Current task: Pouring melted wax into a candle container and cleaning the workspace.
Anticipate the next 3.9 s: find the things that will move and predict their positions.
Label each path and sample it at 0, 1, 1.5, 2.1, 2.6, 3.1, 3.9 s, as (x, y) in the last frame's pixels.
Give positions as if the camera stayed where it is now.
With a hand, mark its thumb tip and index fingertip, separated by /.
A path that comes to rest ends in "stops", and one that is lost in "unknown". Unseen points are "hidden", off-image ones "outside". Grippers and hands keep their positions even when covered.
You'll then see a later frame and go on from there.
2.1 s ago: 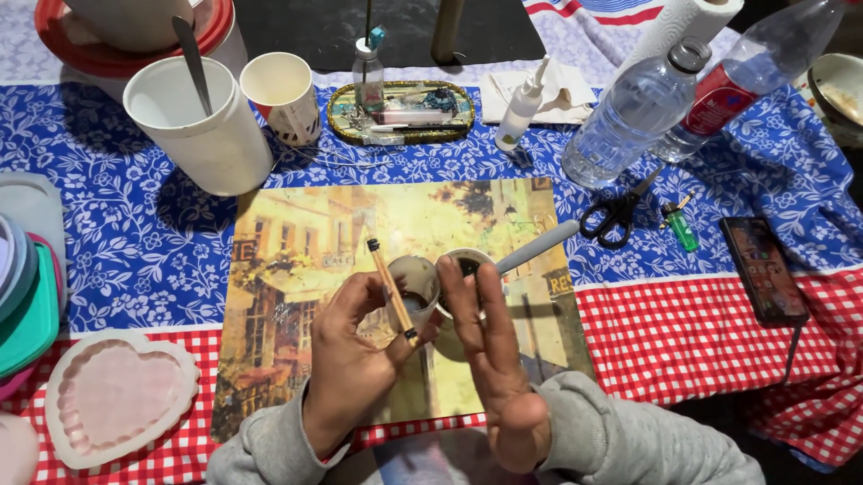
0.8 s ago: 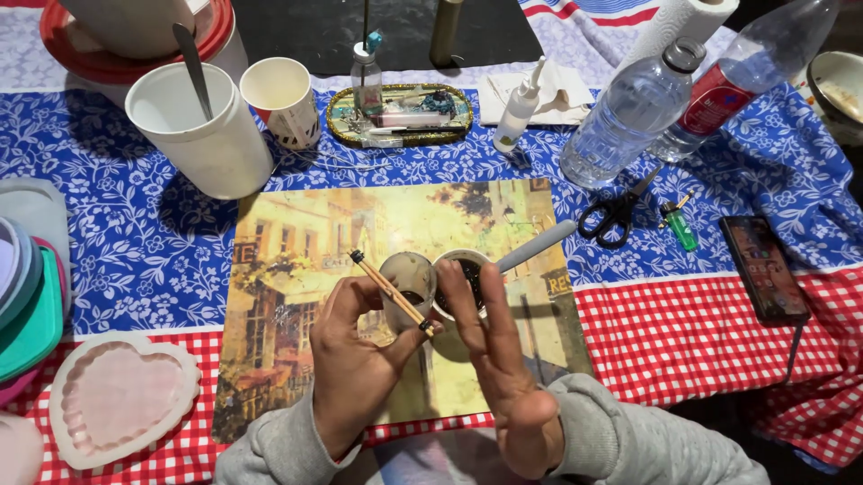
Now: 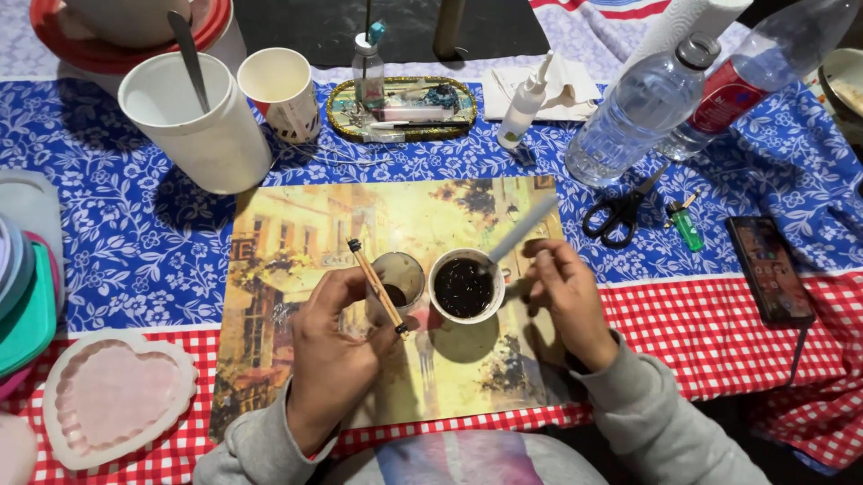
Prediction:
spoon with gray handle: (516, 234) (516, 234) (500, 224) (525, 244) (527, 245) (532, 251) (536, 255)
right hand: (540, 256)/(526, 253) (502, 268)/(489, 278) (489, 240)/(479, 246) (496, 255)/(489, 259) (497, 261)/(495, 268) (499, 269)/(500, 288) (518, 266)/(494, 298)

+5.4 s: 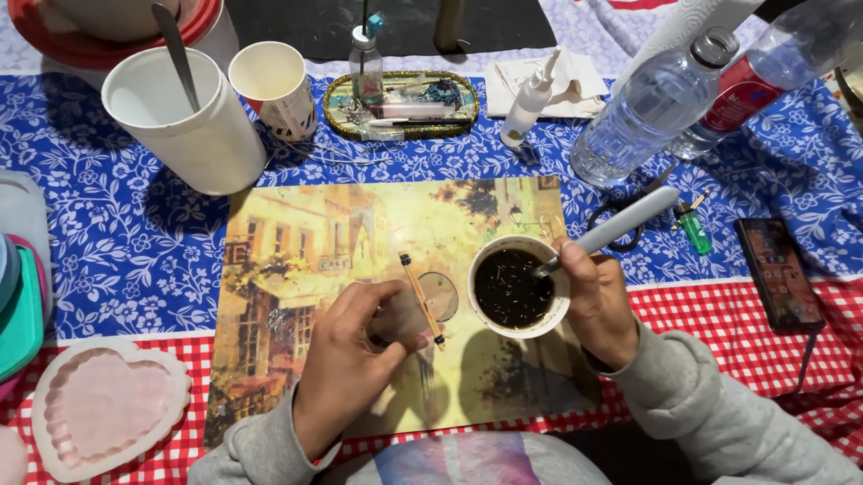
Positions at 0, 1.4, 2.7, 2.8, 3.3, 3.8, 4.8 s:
paper cup of dark melted wax: (518, 287) (492, 268) (484, 284) (484, 286) (483, 288) (479, 294) (478, 299)
spoon with gray handle: (607, 232) (585, 170) (571, 167) (572, 169) (568, 166) (563, 172) (561, 181)
left hand: (414, 340)/(401, 287) (433, 337)/(407, 286) (435, 343)/(416, 289) (435, 342)/(418, 290) (434, 342)/(419, 290) (431, 336)/(420, 286) (440, 340)/(423, 285)
right hand: (567, 246)/(526, 263) (533, 213)/(534, 244) (512, 222)/(523, 239) (509, 222)/(521, 237) (506, 228)/(542, 254) (504, 233)/(542, 258) (499, 240)/(531, 259)

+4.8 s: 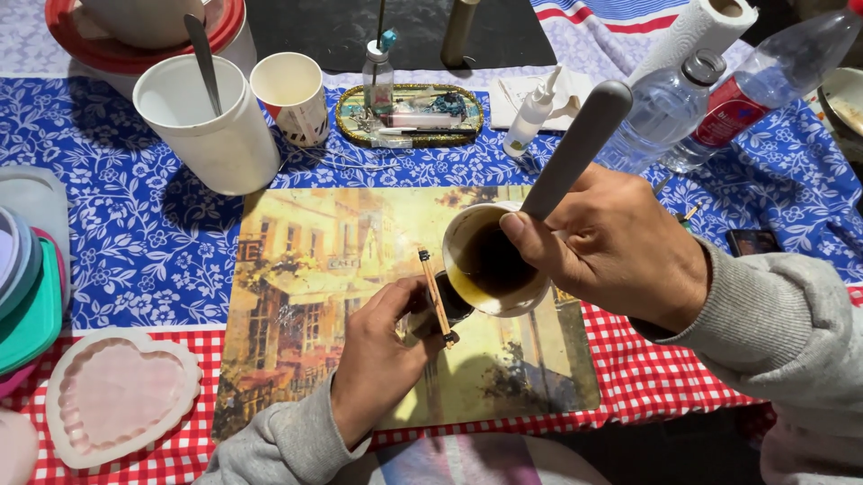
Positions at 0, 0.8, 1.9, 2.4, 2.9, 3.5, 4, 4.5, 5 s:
clear candle mold with wooden wick holder: (433, 307) (432, 299) (424, 279) (427, 272) (434, 275) stops
paper cup of dark melted wax: (498, 260) (528, 248) (514, 251) stops
spoon with gray handle: (570, 160) (595, 215) (569, 229) stops
left hand: (448, 333)/(432, 280) (451, 326)/(431, 280) (450, 326)/(430, 269) (452, 322)/(432, 262) (452, 313)/(433, 260) (456, 318)/(434, 259) (451, 319)/(436, 260) (454, 318)/(429, 262) (456, 320)/(436, 264)
right hand: (508, 231)/(538, 252) (575, 215)/(542, 241) (602, 245)/(603, 239) (491, 365)/(487, 269) (508, 379)/(480, 271) (579, 411)/(511, 265) (484, 433)/(475, 280) (586, 327)/(491, 242) (588, 356)/(488, 247)

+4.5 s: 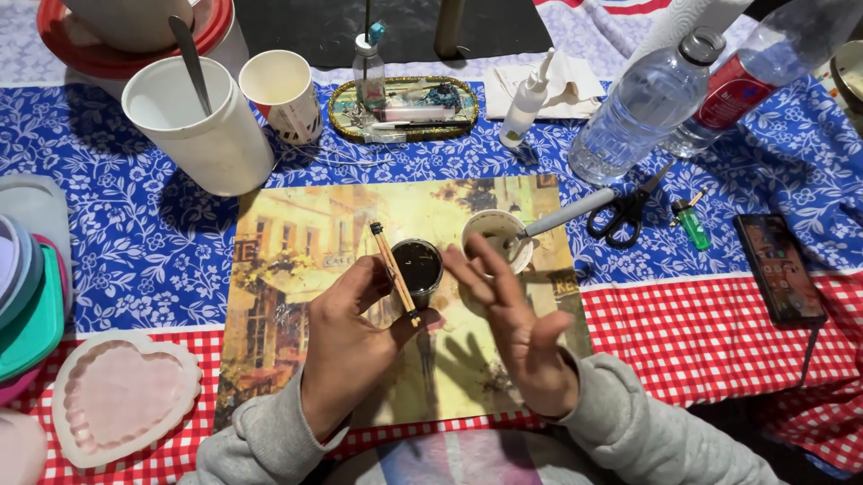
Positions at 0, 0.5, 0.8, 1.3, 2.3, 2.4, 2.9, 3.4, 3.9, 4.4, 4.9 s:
clear candle mold with wooden wick holder: (414, 273) (416, 274) (417, 275) (412, 272) (398, 256) (398, 256) (398, 257) (401, 260) (408, 265) stops
left hand: (438, 314)/(412, 258) (441, 316)/(419, 259) (440, 316)/(419, 258) (438, 318)/(413, 258) (422, 303)/(398, 252) (424, 303)/(400, 250) (423, 302)/(400, 252) (427, 301)/(398, 244) (439, 311)/(410, 248) (439, 314)/(413, 249) (428, 313)/(409, 254)
right hand: (565, 320)/(475, 236) (561, 350)/(468, 240) (573, 371)/(478, 236) (510, 451)/(460, 285) (496, 313)/(443, 274) (497, 311)/(443, 274) (505, 318)/(448, 280) (498, 319)/(447, 274) (529, 328)/(462, 262) (592, 343)/(496, 234) (488, 445)/(435, 290)

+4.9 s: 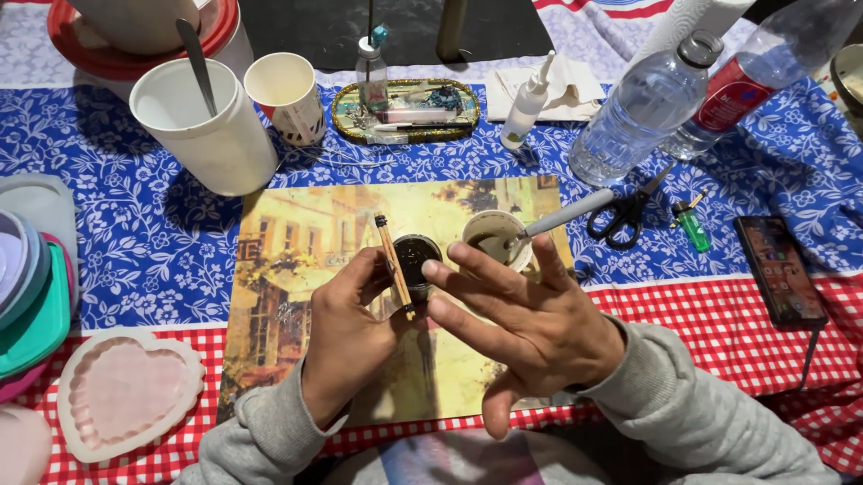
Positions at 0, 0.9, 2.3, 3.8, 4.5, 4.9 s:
clear candle mold with wooden wick holder: (414, 268) (400, 254) stops
left hand: (432, 311)/(413, 253) (415, 288)/(408, 241) (422, 313)/(415, 233) (431, 284)/(390, 227) (422, 274)/(388, 225) (418, 272)/(394, 231)
right hand: (491, 442)/(440, 287) (651, 382)/(579, 279) (585, 335)/(551, 257) (477, 253)/(454, 214) (555, 337)/(551, 312) (542, 345)/(537, 316)

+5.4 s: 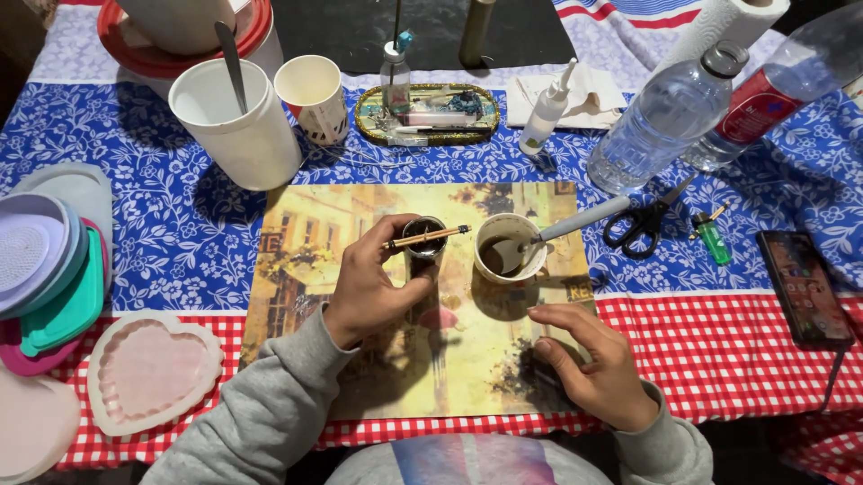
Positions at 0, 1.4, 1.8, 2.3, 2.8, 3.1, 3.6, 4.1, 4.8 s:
clear candle mold with wooden wick holder: (423, 249) (424, 240) (435, 190) (473, 69) (459, 14) (445, 0) (424, 2) stops
left hand: (426, 271)/(424, 221) (436, 260)/(424, 213) (448, 205)/(439, 167) (488, 72)/(474, 37) (473, 7)/outside outside (442, 4)/outside outside (434, 1)/outside

